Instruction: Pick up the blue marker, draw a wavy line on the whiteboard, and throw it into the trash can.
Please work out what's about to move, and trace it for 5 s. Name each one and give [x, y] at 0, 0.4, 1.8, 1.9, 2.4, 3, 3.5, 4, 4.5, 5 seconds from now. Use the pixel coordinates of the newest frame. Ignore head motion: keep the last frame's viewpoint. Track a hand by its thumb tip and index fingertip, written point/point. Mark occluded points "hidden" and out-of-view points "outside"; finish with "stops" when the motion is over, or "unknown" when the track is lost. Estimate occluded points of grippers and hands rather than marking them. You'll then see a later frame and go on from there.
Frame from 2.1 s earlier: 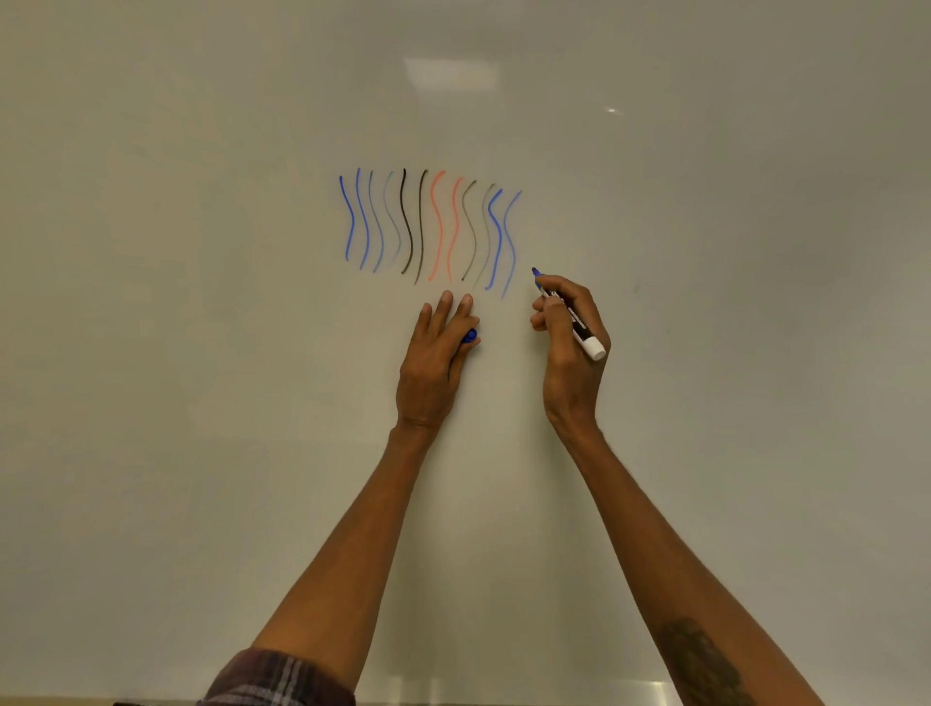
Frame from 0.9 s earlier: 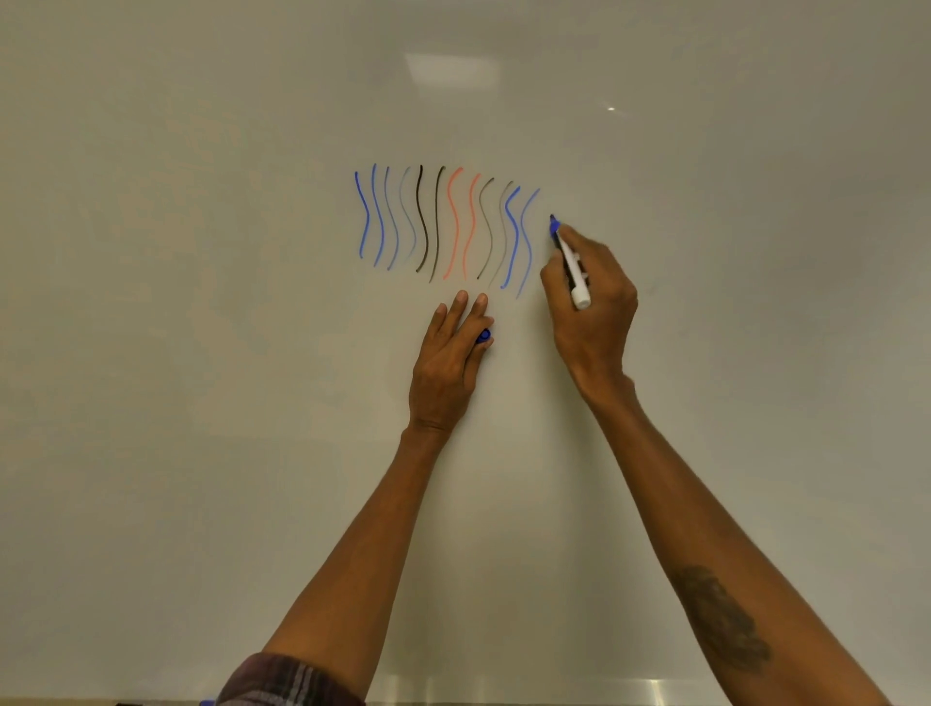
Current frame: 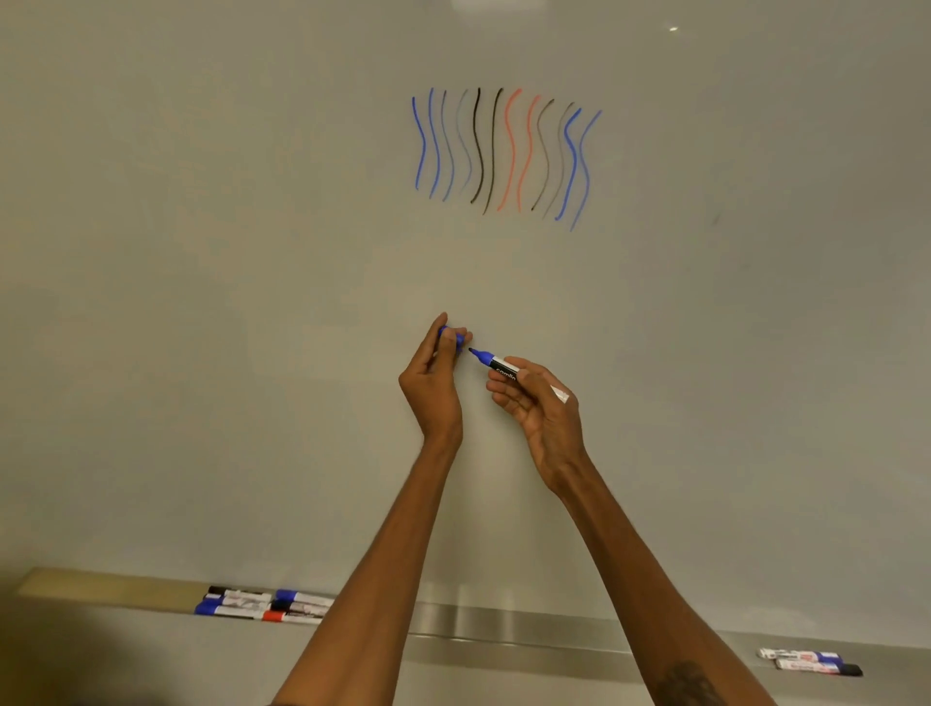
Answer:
blue marker with black label: [515, 374] [470, 396] [236, 601] [228, 625] outside hidden hidden hidden hidden hidden
blue marker cap: [454, 336] [435, 380] [214, 602] [206, 629] outside hidden hidden hidden hidden hidden
left hand: [448, 336]/[443, 321] [422, 374]/[423, 360] [198, 606]/[214, 592] [186, 642]/[204, 628] outside outside [274, 693]/[282, 690] [444, 630]/[441, 619] [626, 617]/[613, 603] [725, 643]/[721, 639]
right hand: [521, 373]/[506, 362] [476, 398]/[465, 385] [256, 607]/[250, 597] [245, 639]/[238, 629] outside outside [304, 697]/[299, 690] [478, 627]/[474, 615] [665, 618]/[659, 596] [788, 654]/[789, 639]

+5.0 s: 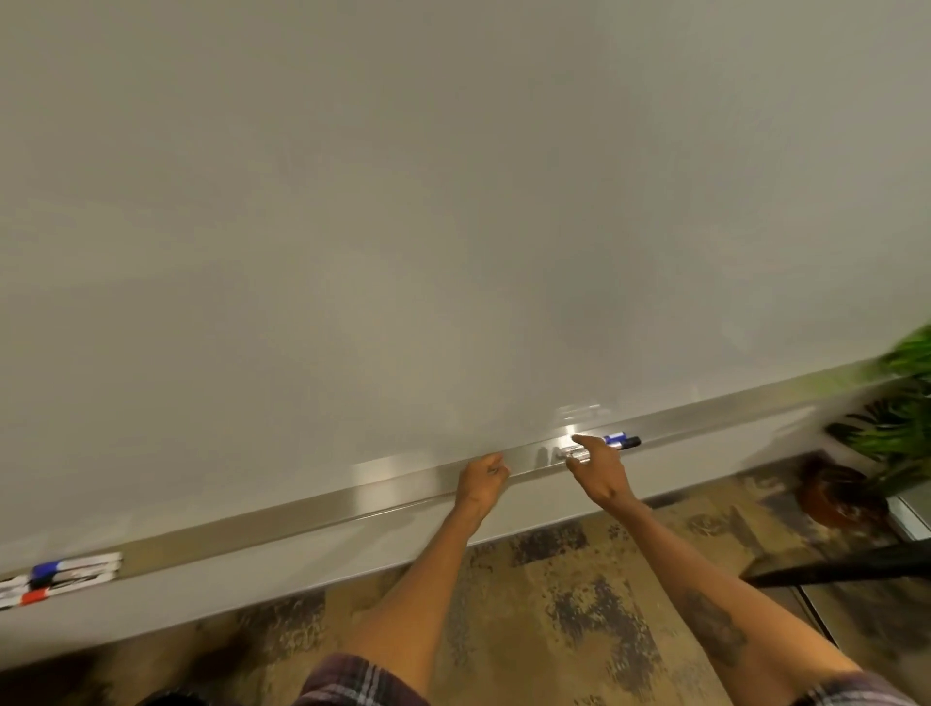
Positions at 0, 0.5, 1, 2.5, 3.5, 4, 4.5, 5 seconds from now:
blue marker with red-printed white barrel: [601, 441] [601, 441] [591, 445] [339, 435] [124, 265] [51, 43] outside outside
blue and white marker cap: [615, 438] [615, 438] [614, 439] [335, 431] [20, 268] outside outside outside
left hand: [505, 472]/[507, 465] [554, 470]/[557, 461] [569, 465]/[559, 453] [304, 429]/[324, 425] outside outside outside outside
right hand: [566, 460]/[572, 443] [623, 455]/[632, 431] [618, 454]/[625, 429] [310, 445]/[307, 440] [34, 258]/[30, 236] outside outside outside

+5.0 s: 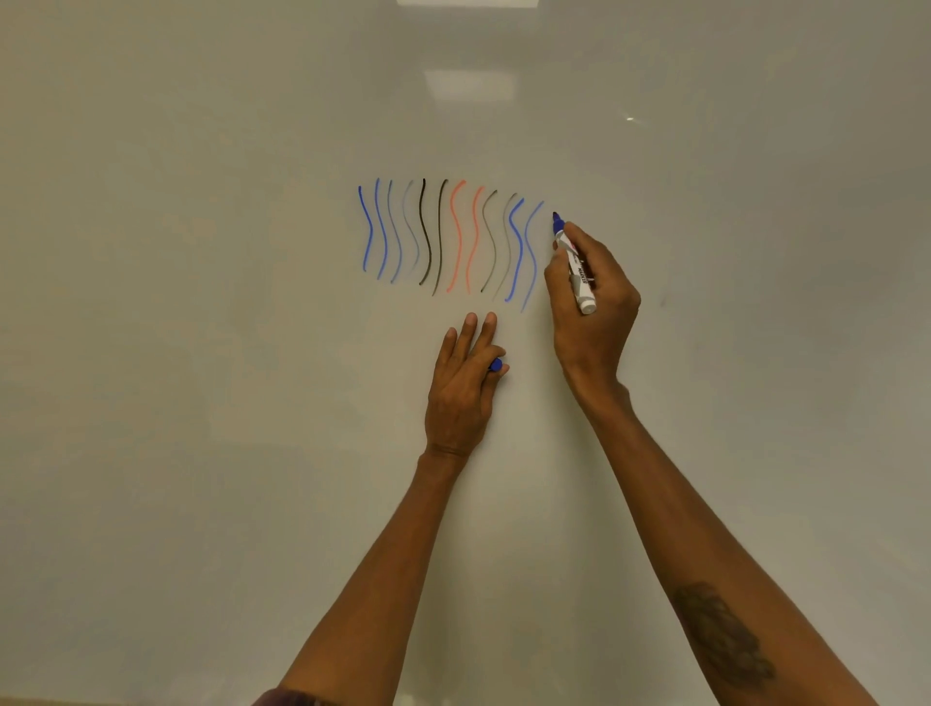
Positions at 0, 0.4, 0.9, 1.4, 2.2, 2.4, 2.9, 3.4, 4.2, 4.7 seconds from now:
blue marker with red-printed white barrel: [575, 266] [573, 335] [579, 342] [543, 429] [410, 512] [387, 524] [338, 571] outside outside hidden
blue and white marker cap: [496, 365] [495, 365] [496, 365] [456, 379] [368, 494] [346, 510] [298, 562] outside outside hidden
left hand: [500, 359]/[498, 345] [498, 362]/[498, 345] [498, 363]/[499, 348] [462, 381]/[464, 364] [343, 488]/[354, 471] [323, 503]/[337, 488] [278, 561]/[288, 546] outside/[176, 702] outside outside
right hand: [562, 254]/[572, 232] [558, 318]/[560, 304] [560, 337]/[566, 315] [542, 425]/[525, 410] [407, 514]/[400, 500] [383, 529]/[384, 517] [329, 581]/[328, 567] outside outside outside

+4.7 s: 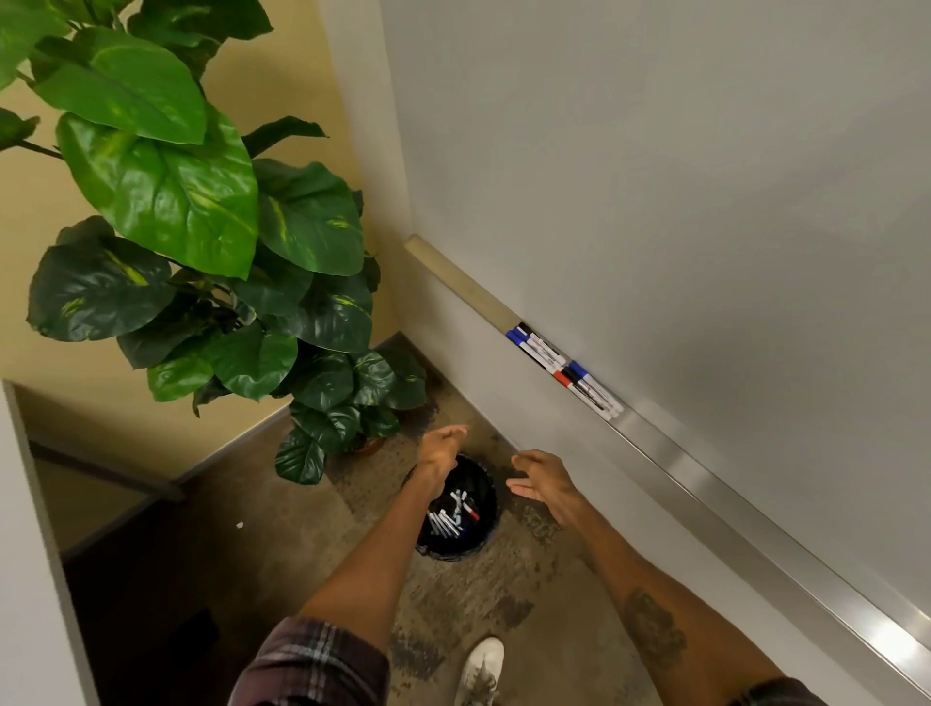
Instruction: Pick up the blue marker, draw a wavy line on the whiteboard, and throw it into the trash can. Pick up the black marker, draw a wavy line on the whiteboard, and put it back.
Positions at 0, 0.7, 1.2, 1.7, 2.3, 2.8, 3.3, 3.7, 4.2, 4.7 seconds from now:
left hand: [466, 433]/[474, 432] [668, 493]/[663, 487] [897, 626]/[881, 603] outside outside outside outside outside outside outside
right hand: [514, 460]/[515, 457] [690, 512]/[685, 495] [922, 659]/[911, 632] outside outside outside outside outside outside outside

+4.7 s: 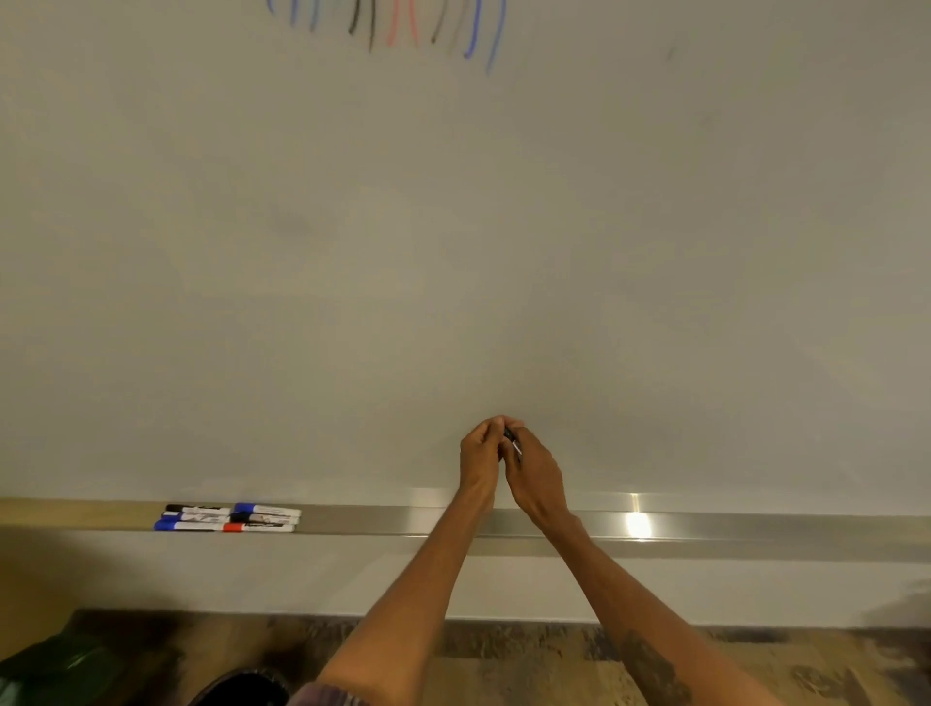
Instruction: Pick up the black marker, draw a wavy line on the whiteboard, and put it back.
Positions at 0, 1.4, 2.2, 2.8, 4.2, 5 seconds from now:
black marker: [512, 441] [552, 198] [568, 59] [543, 42] [550, 193] [490, 256]
black marker cap: [508, 432] [444, 182] [463, 142] [461, 144] [447, 140] [429, 224]
left hand: [500, 425]/[516, 427] [458, 190]/[449, 158] [463, 139]/[462, 110] [463, 143]/[467, 127] [457, 149]/[461, 125] [412, 214]/[419, 200]
right hand: [507, 437]/[501, 423] [570, 186]/[559, 143] [552, 29]/[555, 3] [526, 21]/outside [537, 180]/[532, 166] [491, 248]/[474, 239]

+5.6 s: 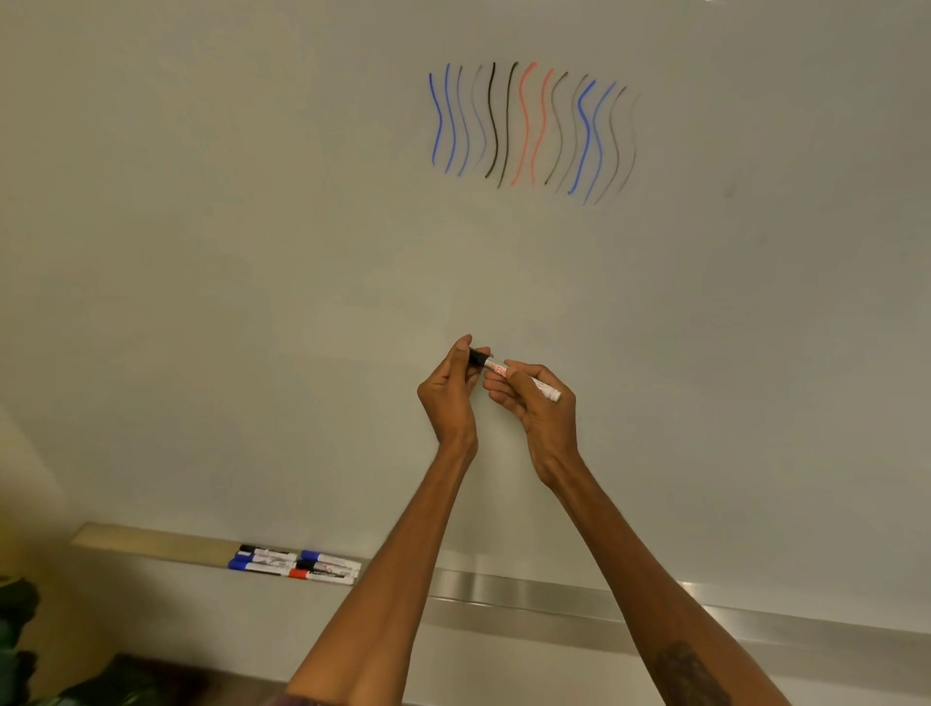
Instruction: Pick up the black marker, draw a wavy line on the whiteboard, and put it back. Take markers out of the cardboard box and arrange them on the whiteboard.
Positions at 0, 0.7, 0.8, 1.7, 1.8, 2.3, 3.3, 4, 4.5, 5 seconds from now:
black marker: [515, 376] [384, 457] [376, 477] [386, 561] [387, 570] [384, 586] [377, 587] [377, 587] [377, 587] hidden
black marker cap: [477, 360] [363, 446] [349, 465] [366, 555] [367, 566] [364, 582] [356, 584] [356, 584] [356, 584] hidden
left hand: [466, 348]/[477, 344] [347, 440]/[353, 434] [337, 457]/[343, 452] [334, 563]/[334, 558] [334, 571]/[335, 566] [332, 603]/[334, 597] [405, 599]/[395, 572] [627, 672]/[614, 627] outside outside
right hand: [510, 371]/[503, 364] [400, 472]/[399, 464] [389, 492]/[388, 481] [410, 565]/[403, 564] [413, 571]/[405, 570] [413, 589]/[401, 584] [427, 590]/[439, 567] [669, 660]/[678, 630] outside outside

